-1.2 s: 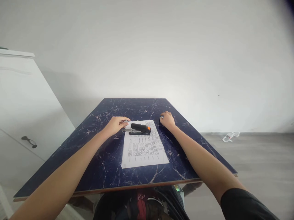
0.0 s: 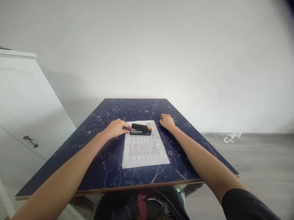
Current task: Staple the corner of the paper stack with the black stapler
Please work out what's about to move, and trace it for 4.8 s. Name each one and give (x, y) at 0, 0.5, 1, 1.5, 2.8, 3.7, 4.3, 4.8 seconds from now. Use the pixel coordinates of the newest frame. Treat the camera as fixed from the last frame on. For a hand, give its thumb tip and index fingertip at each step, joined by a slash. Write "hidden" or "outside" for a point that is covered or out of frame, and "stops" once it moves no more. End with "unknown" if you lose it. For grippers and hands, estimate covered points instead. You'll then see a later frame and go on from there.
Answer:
small strip of staples: hidden hidden (119, 170) (119, 170) (119, 170) (119, 170) (132, 141) (140, 123)
left hand: (129, 132)/(131, 130) (123, 132)/(128, 129) (133, 131)/(135, 129) (136, 133)/(136, 131) (132, 134)/(134, 130) (127, 129)/(129, 128) (128, 127)/(130, 127) (132, 128)/(135, 126)
right hand: (162, 119)/(160, 116) (141, 130)/(140, 126) (136, 133)/(139, 129) (137, 132)/(139, 129) (146, 130)/(140, 128) (129, 142)/(125, 142) (122, 175)/(117, 183) (141, 122)/(139, 122)

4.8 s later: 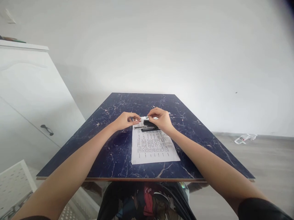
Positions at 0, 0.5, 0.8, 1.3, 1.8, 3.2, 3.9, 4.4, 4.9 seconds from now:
small strip of staples: (147, 117) (140, 117) (138, 119) (138, 126) (138, 127) hidden hidden hidden hidden
left hand: (139, 122)/(141, 120) (143, 122)/(142, 118) (140, 122)/(140, 120) (140, 129)/(139, 126) (140, 131)/(139, 127) (138, 131)/(139, 130) (139, 128)/(141, 129) (134, 131)/(138, 128) (140, 126)/(142, 123)
right hand: (148, 117)/(147, 117) (142, 118)/(141, 119) (146, 116)/(144, 117) (150, 118)/(149, 120) (149, 119)/(148, 121) (153, 117)/(152, 119) (153, 116)/(152, 119) (153, 115)/(154, 118) (155, 111)/(151, 120)

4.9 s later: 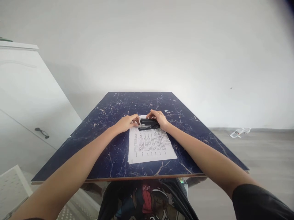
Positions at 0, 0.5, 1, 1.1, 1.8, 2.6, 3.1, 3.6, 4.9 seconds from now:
black stapler with orange button: (149, 124) (152, 122) (163, 110) (165, 112) (156, 121) (149, 123) (152, 129) (154, 123) (173, 133)
stack of printed paper: (150, 141) (150, 141) (140, 134) (138, 128) (129, 121) (128, 120) (128, 121) (128, 123) (169, 134)
left hand: (138, 125)/(139, 122) (137, 121)/(138, 119) (129, 115)/(130, 113) (126, 111)/(126, 110) (118, 105)/(117, 105) (117, 105)/(116, 104) (117, 105)/(116, 104) (118, 108)/(118, 107) (123, 111)/(122, 112)
right hand: (152, 110)/(148, 118) (146, 115)/(144, 120) (158, 111)/(156, 108) (161, 112)/(159, 109) (155, 124)/(151, 120) (148, 116)/(150, 123) (147, 121)/(149, 125) (149, 127)/(151, 126) (176, 122)/(174, 120)

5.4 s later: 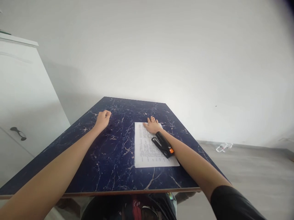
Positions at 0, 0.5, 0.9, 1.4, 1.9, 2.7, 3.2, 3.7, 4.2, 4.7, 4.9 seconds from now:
black stapler with orange button: (163, 145) (114, 138) (119, 141) (144, 142) (138, 131) (137, 132) (136, 128) (138, 129) stops
stack of printed paper: (153, 145) (102, 144) (110, 144) (137, 143) stops
right hand: (143, 123)/(148, 118) (104, 119)/(109, 113) (115, 129)/(110, 126) (140, 129)/(144, 133) (142, 134)/(140, 130) (142, 134)/(139, 130) (143, 131)/(135, 128) (142, 132)/(140, 129) (139, 129)/(138, 121) (151, 120)/(150, 118) (161, 122)/(160, 121)

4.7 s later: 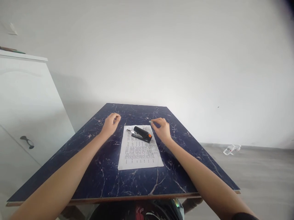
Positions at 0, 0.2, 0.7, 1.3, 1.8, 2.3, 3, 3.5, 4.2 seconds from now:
left hand: (121, 119)/(121, 119) (115, 123)/(115, 120) (116, 126)/(117, 126) (119, 128)/(119, 129) (125, 126)/(127, 126) (130, 132)/(132, 130) (132, 135)/(132, 133) (129, 135)/(131, 132) (136, 142)/(136, 133)
right hand: (153, 124)/(151, 122) (162, 126)/(162, 125) (159, 126)/(158, 124) (154, 124)/(152, 124) (141, 135)/(140, 129) (141, 135)/(139, 129) (141, 135)/(139, 129) (142, 135)/(140, 129) (141, 137)/(138, 132)

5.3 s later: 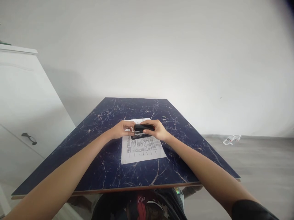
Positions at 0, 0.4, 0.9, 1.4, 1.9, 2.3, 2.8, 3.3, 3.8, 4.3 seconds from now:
black stapler with orange button: (143, 131) (154, 121) (157, 121) (155, 127) (152, 130) (151, 132) (147, 133) (146, 133) (147, 134) (156, 130)
stack of printed paper: (142, 142) (141, 140) (133, 135) (126, 125) (126, 121) (126, 124) stops
left hand: (136, 134)/(137, 134) (128, 127)/(122, 124) (122, 120)/(122, 120) (112, 114)/(112, 112) (111, 112)/(110, 111) (112, 113)/(111, 112) stops
right hand: (143, 131)/(140, 126) (153, 121)/(153, 117) (155, 122)/(156, 120) (152, 128)/(150, 125) (149, 131)/(146, 128) (145, 126)/(147, 130) (144, 126)/(148, 133) (144, 127)/(148, 133) (144, 127)/(148, 133) (141, 131)/(145, 132)

